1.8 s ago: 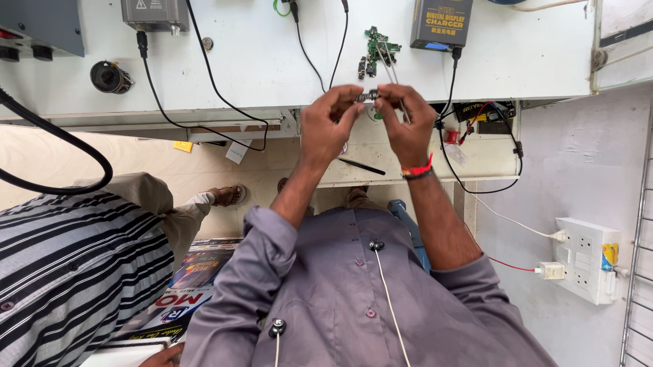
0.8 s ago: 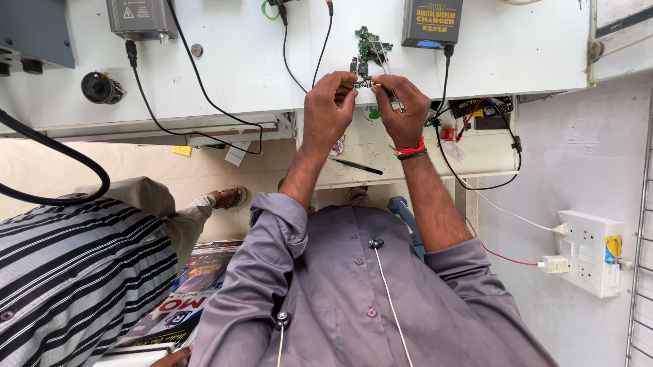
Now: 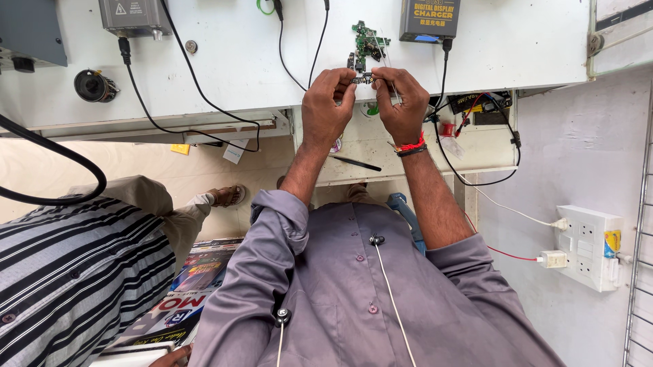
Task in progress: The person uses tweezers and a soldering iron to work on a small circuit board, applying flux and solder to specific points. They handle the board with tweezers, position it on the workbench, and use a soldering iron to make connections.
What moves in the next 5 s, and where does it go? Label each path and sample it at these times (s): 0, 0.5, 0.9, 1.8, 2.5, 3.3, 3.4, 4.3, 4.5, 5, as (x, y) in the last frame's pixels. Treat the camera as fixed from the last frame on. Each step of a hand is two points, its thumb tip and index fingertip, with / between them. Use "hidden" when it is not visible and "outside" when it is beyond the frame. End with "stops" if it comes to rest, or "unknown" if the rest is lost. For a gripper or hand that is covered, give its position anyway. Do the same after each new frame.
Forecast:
left hand: (353, 86)/(353, 75) (353, 86)/(353, 75) (353, 85)/(353, 77) (354, 85)/(354, 77) (356, 85)/(355, 77) (357, 85)/(357, 77) (357, 86)/(357, 79) (358, 90)/(358, 87) (359, 93)/(358, 90) (361, 94)/(358, 92)

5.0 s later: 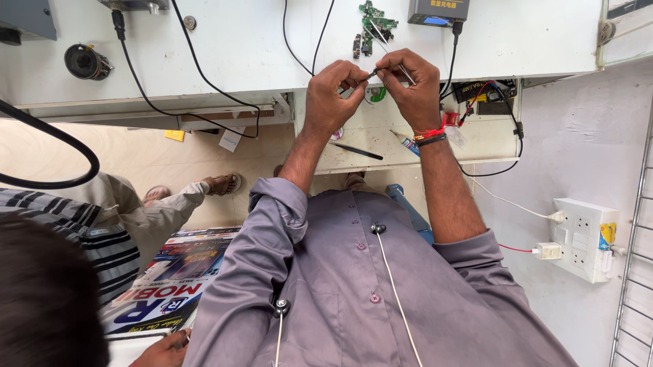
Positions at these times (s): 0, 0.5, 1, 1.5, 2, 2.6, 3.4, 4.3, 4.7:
silver metal tweezers: (395, 56) (393, 57) (392, 57) (392, 60) (394, 61) (391, 63) (393, 66) (401, 70) (404, 64)
left hand: (365, 81)/(363, 79) (366, 83)/(364, 80) (366, 83)/(364, 80) (367, 85)/(365, 80) (367, 84)/(365, 79) (374, 84)/(371, 78) (375, 87)/(370, 85) (365, 43)/(344, 16) (382, 75)/(377, 40)
right hand: (380, 70)/(381, 67) (383, 72)/(380, 72) (385, 77)/(387, 77) (387, 81)/(389, 79) (384, 79)/(386, 77) (383, 81)/(384, 78) (387, 82)/(384, 78) (390, 83)/(391, 79) (388, 77)/(398, 72)

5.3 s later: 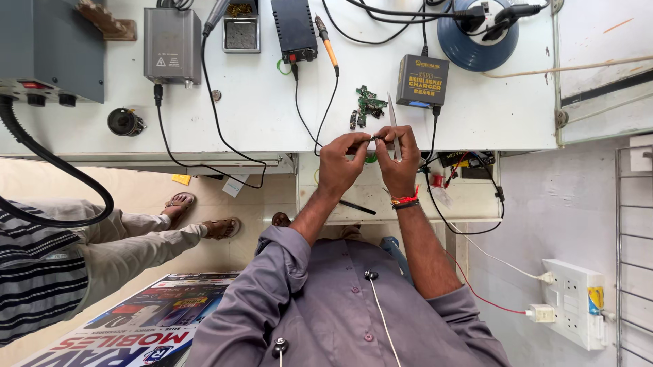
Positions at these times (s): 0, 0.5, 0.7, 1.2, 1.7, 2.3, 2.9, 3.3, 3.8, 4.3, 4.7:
small dark circuit board: (373, 139) (371, 136) (373, 138) (375, 148) (373, 143) (351, 162) (293, 206) (298, 206) (339, 198) (364, 193) (368, 187)
silver metal tweezers: (394, 127) (393, 125) (393, 126) (384, 132) (386, 122) (370, 150) (313, 204) (323, 202) (361, 188) (383, 179) (388, 177)
left hand: (366, 143)/(366, 135) (366, 141)/(366, 136) (368, 143)/(368, 137) (344, 192)/(346, 182) (201, 209)/(203, 203) (215, 188)/(218, 201) (266, 208)/(267, 179) (295, 216)/(296, 199) (332, 203)/(332, 195) (357, 197)/(357, 190) (361, 192)/(361, 185)
right hand: (379, 140)/(389, 139) (377, 137)/(388, 137) (380, 140)/(389, 138) (378, 147)/(381, 145) (383, 137)/(382, 140) (359, 163)/(359, 163) (298, 210)/(300, 208) (306, 207)/(311, 200) (346, 200)/(349, 192) (370, 194)/(374, 188) (373, 191)/(376, 182)

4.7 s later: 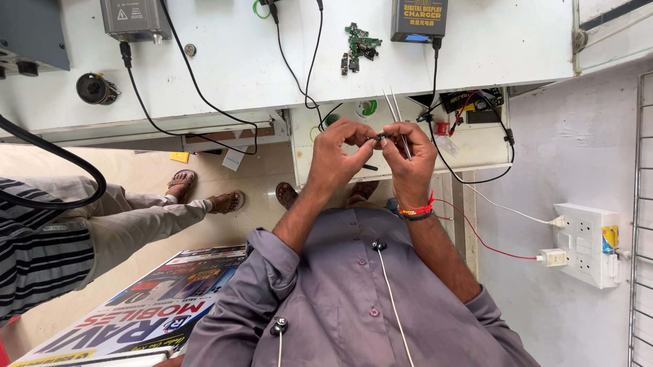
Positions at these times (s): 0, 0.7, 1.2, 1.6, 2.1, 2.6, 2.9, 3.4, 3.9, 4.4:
small dark circuit board: (380, 137) (378, 102) (366, 94) (365, 89) (363, 87) stops
silver metal tweezers: (400, 124) (432, 117) (434, 135) (411, 110) (404, 99) (409, 84) (409, 83) (407, 86) stops
left hand: (372, 142)/(371, 135) (370, 107)/(370, 103) (362, 99)/(363, 87) (362, 94)/(363, 82) (360, 94)/(356, 77) (356, 93)/(355, 86) (355, 92)/(353, 86) stops
right hand: (384, 140)/(387, 131) (425, 117)/(421, 113) (437, 134)/(431, 124) (401, 105)/(408, 103) (393, 98)/(397, 87) (395, 83)/(397, 78) (396, 82)/(396, 79) (393, 87)/(391, 83) stops

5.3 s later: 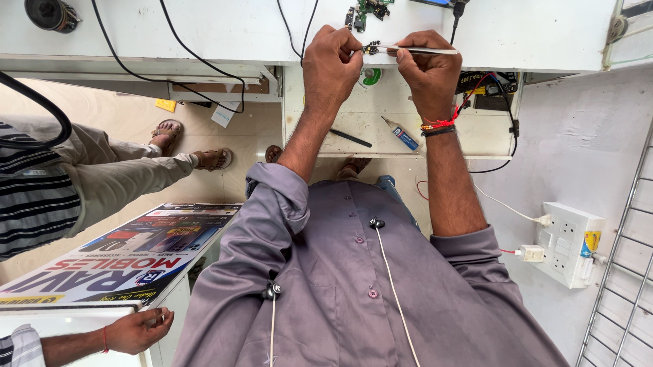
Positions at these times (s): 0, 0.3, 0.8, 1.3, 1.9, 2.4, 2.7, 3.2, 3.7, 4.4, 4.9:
silver metal tweezers: (417, 50) (415, 52) (418, 50) (416, 49) (413, 54) (409, 61) (410, 58) (414, 55) (413, 52) (419, 48) (430, 51)
right hand: (401, 48)/(399, 47) (396, 53)/(396, 48) (402, 50)/(401, 47) (401, 48)/(401, 44) (396, 53)/(395, 47) (392, 59)/(395, 51) (393, 56)/(396, 49) (397, 55)/(396, 50) (397, 51)/(396, 45) (399, 50)/(401, 44) (422, 44)/(415, 34)

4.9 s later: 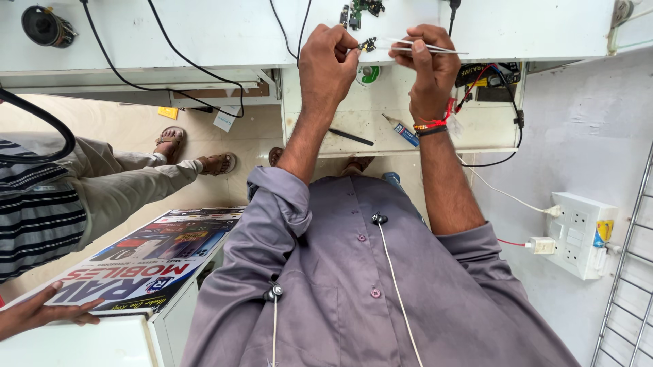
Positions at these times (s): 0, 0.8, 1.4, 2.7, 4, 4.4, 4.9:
silver metal tweezers: (428, 48) (416, 42) (416, 44) (412, 47) (391, 30) (390, 28) (395, 29)
right hand: (418, 42)/(411, 32) (388, 42)/(388, 40) (389, 43)/(391, 45) (383, 47)/(387, 43) (371, 41)/(373, 38) stops

